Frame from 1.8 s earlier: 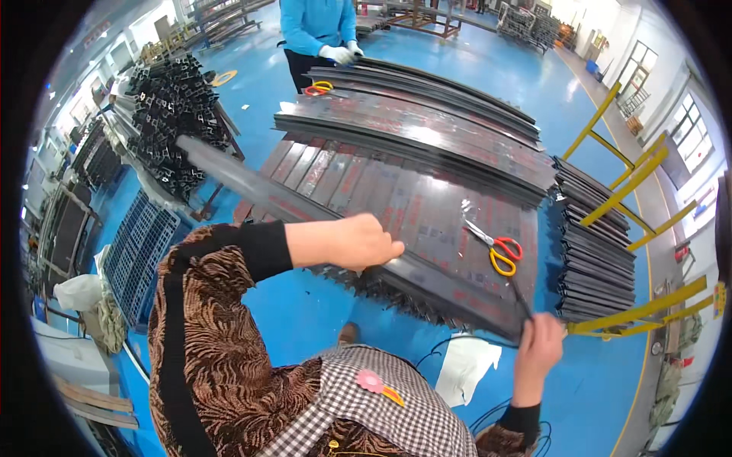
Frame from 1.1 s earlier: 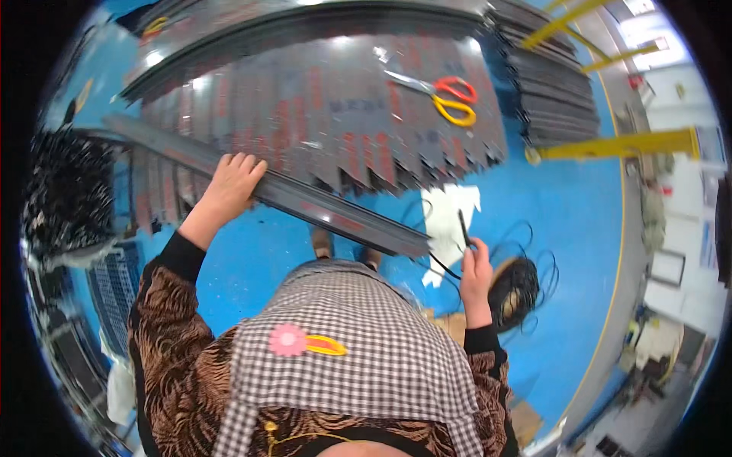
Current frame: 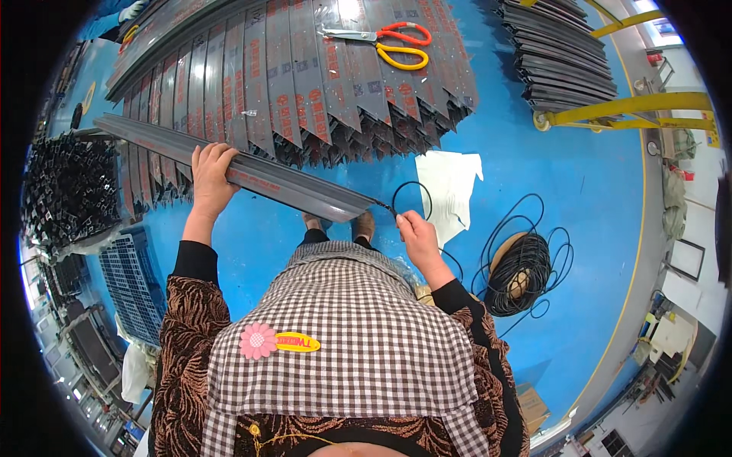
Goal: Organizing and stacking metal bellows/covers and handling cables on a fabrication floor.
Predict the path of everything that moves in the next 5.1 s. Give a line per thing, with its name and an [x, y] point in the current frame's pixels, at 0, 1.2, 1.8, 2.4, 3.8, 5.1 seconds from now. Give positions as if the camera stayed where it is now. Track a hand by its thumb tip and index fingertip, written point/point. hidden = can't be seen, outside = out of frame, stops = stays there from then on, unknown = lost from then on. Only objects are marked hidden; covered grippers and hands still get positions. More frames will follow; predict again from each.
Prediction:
black rubber sealing strip: [393, 211] [379, 202] [395, 212] [386, 202] [383, 205] [388, 208]
right hand: [397, 221]/[398, 227] [384, 207]/[387, 213] [395, 213]/[398, 219] [394, 210]/[393, 213] [394, 211]/[393, 217] [395, 216]/[394, 214]

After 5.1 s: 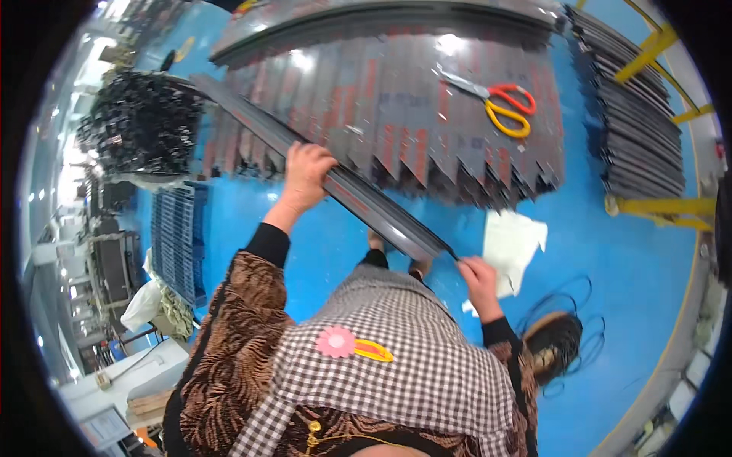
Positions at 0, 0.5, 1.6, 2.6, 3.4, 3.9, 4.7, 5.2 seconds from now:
long gray metal profile: [315, 168] [318, 170] [319, 171] [312, 162] [317, 170] [319, 159] [302, 153] [296, 148]

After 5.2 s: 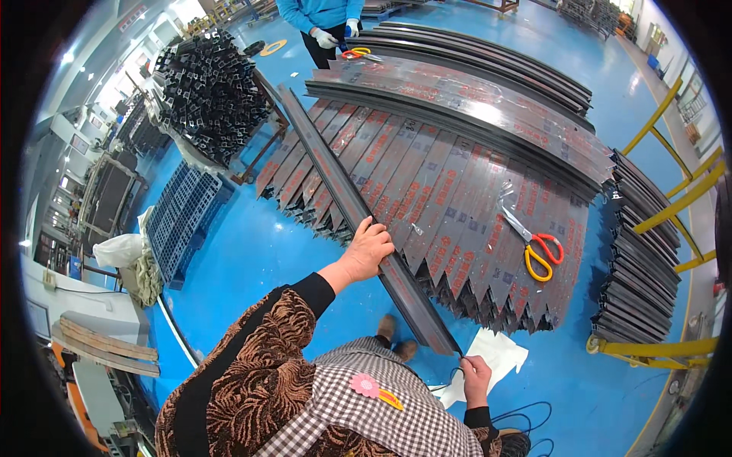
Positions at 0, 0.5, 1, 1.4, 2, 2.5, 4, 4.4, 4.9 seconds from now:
long gray metal profile: [357, 217] [356, 212] [357, 230] [383, 260] stops
black rubber sealing strip: [462, 356] [463, 361] [452, 358] [452, 358] [463, 366] [461, 365] [462, 363] [486, 379] [479, 345]
scissors with red and yellow handles: [531, 242] [531, 242] [531, 242] [526, 236] [517, 365] [507, 368] [503, 366] [536, 283] [529, 251]
left hand: [380, 257]/[387, 252] [381, 262]/[387, 256] [362, 273]/[369, 248] [424, 375]/[422, 361] [462, 361]/[467, 364] [460, 361]/[466, 366] [464, 364]/[467, 368] [484, 382]/[485, 384] [473, 321]/[482, 326]
right hand: [463, 362]/[462, 360] [464, 368]/[464, 363] [541, 283]/[542, 267] [543, 258]/[540, 239] [515, 376]/[510, 358] [511, 373]/[502, 360] [511, 369]/[501, 360] [537, 293]/[537, 275] [484, 382]/[479, 378]

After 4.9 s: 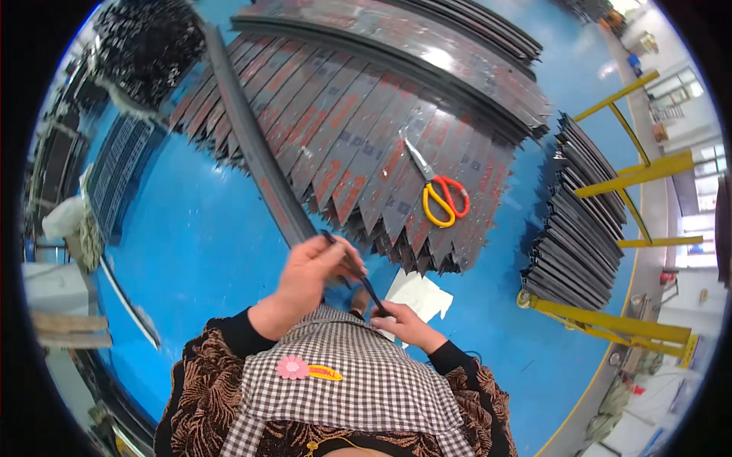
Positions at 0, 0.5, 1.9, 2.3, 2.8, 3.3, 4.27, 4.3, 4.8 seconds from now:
long gray metal profile: [254, 149] [254, 149] [569, 237] [600, 239] [595, 261] [594, 279] [567, 285] [567, 285] hidden
black rubber sealing strip: [361, 279] [354, 177] [492, 403] [478, 427] [579, 380] [568, 366] [538, 353] [540, 350] [528, 322]
left hand: [340, 247]/[352, 254] [227, 87]/[237, 86] [543, 185]/[572, 184] [597, 230]/[601, 223] [585, 253]/[584, 248] [589, 273]/[591, 271] [530, 299]/[522, 299] [534, 305]/[523, 307] [563, 305]/[561, 310]
right hand: [377, 323]/[373, 319] [572, 356]/[570, 351] [472, 418]/[476, 417] [488, 426]/[480, 422] [584, 379]/[582, 374] [569, 370]/[568, 366] [542, 356]/[537, 358] [543, 354]/[538, 355] [502, 389]/[503, 381]

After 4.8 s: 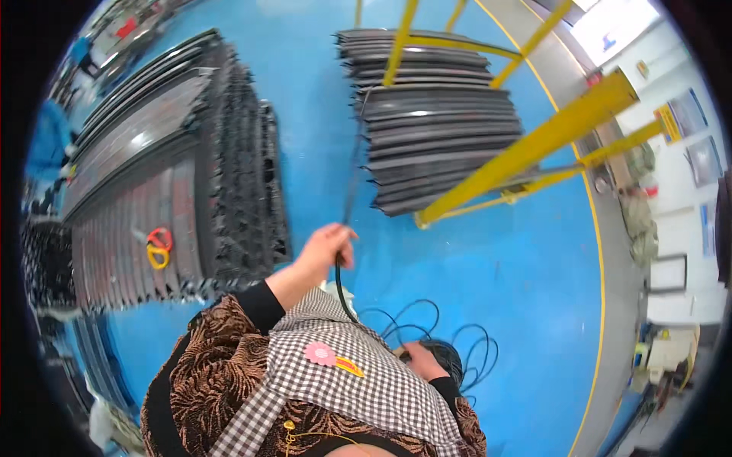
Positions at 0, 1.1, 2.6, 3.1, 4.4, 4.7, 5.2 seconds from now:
long gray metal profile: [143, 158] [143, 158] [130, 206] [126, 246] [124, 262] stops
black rubber sealing strip: [339, 274] [226, 122] [179, 202] [174, 237] [152, 364] [172, 351] [126, 342]
left hand: [346, 231]/[353, 238] [135, 199]/[134, 191] [125, 219]/[122, 206] [115, 255]/[114, 242] [49, 276]/[46, 266] [66, 304]/[67, 301] [129, 357]/[132, 350]
right hand: [400, 352]/[400, 341] [220, 133]/[224, 129] [187, 210]/[180, 193] [177, 252]/[176, 236] [395, 395]/[399, 393] [384, 376]/[388, 369] [130, 353]/[128, 350]

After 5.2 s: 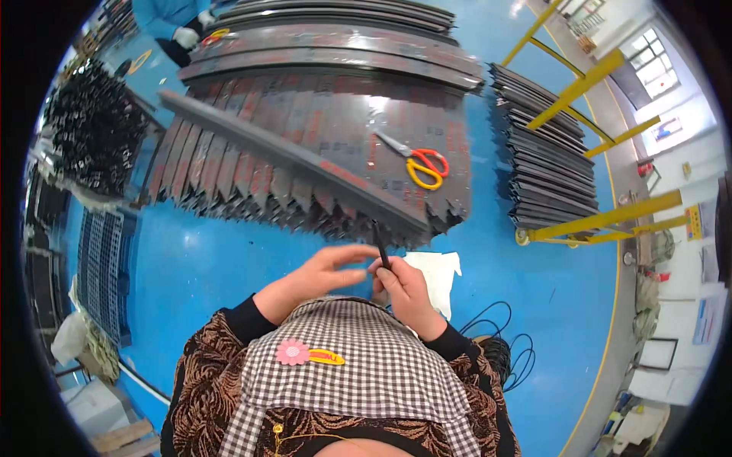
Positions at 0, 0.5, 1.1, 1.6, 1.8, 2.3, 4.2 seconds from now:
black rubber sealing strip: [383, 254] [336, 250] [385, 245] [402, 242] [392, 229] [405, 220] [425, 252]
left hand: [366, 278]/[379, 267] [326, 257]/[340, 248] [383, 251]/[390, 243] [403, 247]/[411, 239] [392, 239]/[398, 231] [376, 208]/[377, 198] unknown
right hand: [384, 270]/[372, 268] [339, 272]/[333, 254] [382, 272]/[373, 248] [414, 255]/[407, 248] [431, 185]/[430, 182] [423, 241]/[415, 231] [435, 259]/[433, 254]

